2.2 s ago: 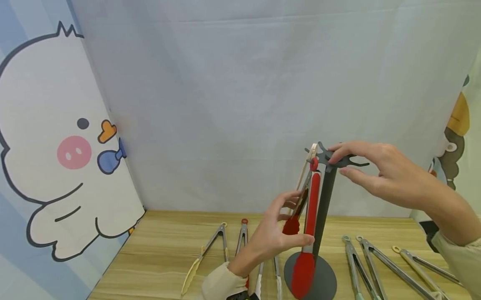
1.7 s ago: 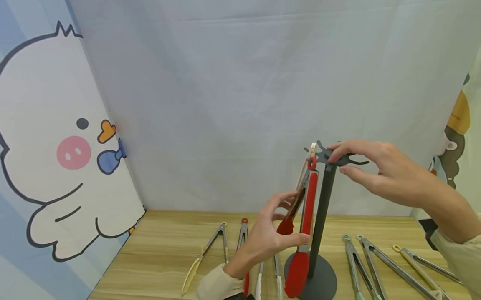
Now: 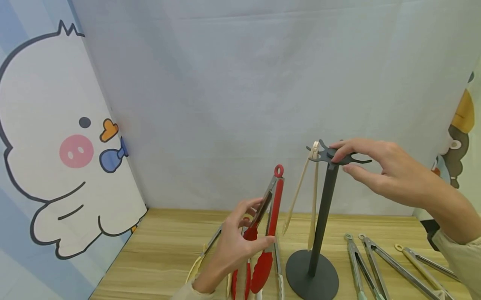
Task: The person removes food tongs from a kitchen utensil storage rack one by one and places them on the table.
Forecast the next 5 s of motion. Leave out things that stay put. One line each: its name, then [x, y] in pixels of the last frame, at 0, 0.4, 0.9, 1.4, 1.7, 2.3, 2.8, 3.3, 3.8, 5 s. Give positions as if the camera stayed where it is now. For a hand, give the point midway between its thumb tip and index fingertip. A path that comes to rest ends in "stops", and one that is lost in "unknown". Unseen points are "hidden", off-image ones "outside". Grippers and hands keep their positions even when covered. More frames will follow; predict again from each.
large red silicone and steel tongs: [268, 222] [257, 223] [243, 225] [226, 225] [218, 228] [203, 229] [191, 231] [184, 234] [181, 237] [179, 244]
left hand: [266, 212] [256, 213] [243, 215] [228, 215] [219, 218] [204, 220] [194, 219] [188, 221] [184, 225] [186, 233]
right hand: [329, 165] [330, 165] [326, 161] [320, 162] [321, 162] [325, 160] [325, 160] [326, 160] stops

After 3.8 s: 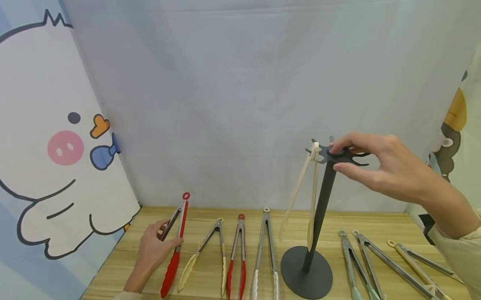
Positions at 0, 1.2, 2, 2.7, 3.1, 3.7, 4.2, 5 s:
large red silicone and steel tongs: [176, 236] [174, 243] [174, 247] [173, 250] [168, 254] stops
left hand: [179, 223] [181, 231] [182, 237] [183, 234] [196, 218] [213, 207] [240, 199] [275, 203]

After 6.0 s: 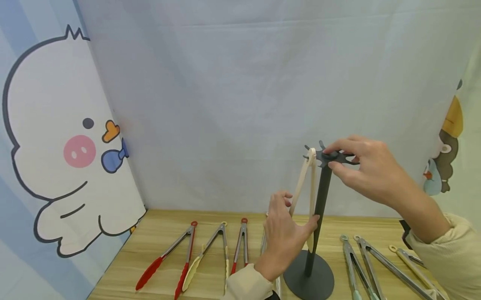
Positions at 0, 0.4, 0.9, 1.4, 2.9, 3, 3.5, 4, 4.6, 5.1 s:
cream plastic tongs: [304, 199] [304, 199] [300, 197] [295, 196] [269, 189] [267, 189] [252, 187] [235, 187] [218, 192] [196, 202]
left hand: [299, 201] [300, 201] [295, 197] [288, 197] [259, 197] [257, 198] [244, 200] [230, 199] [213, 203] [192, 213]

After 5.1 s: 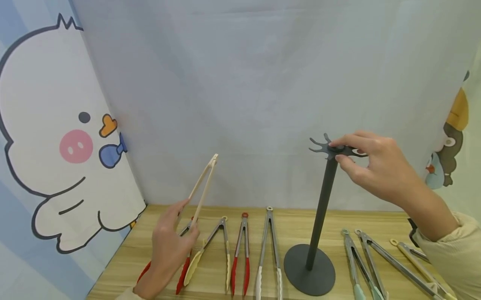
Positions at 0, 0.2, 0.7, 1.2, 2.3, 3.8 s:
cream plastic tongs: [196, 198] [190, 200] [175, 202] [159, 208] [138, 230] [142, 249]
left hand: [193, 209] [186, 210] [173, 212] [158, 217] [141, 235] [144, 250]

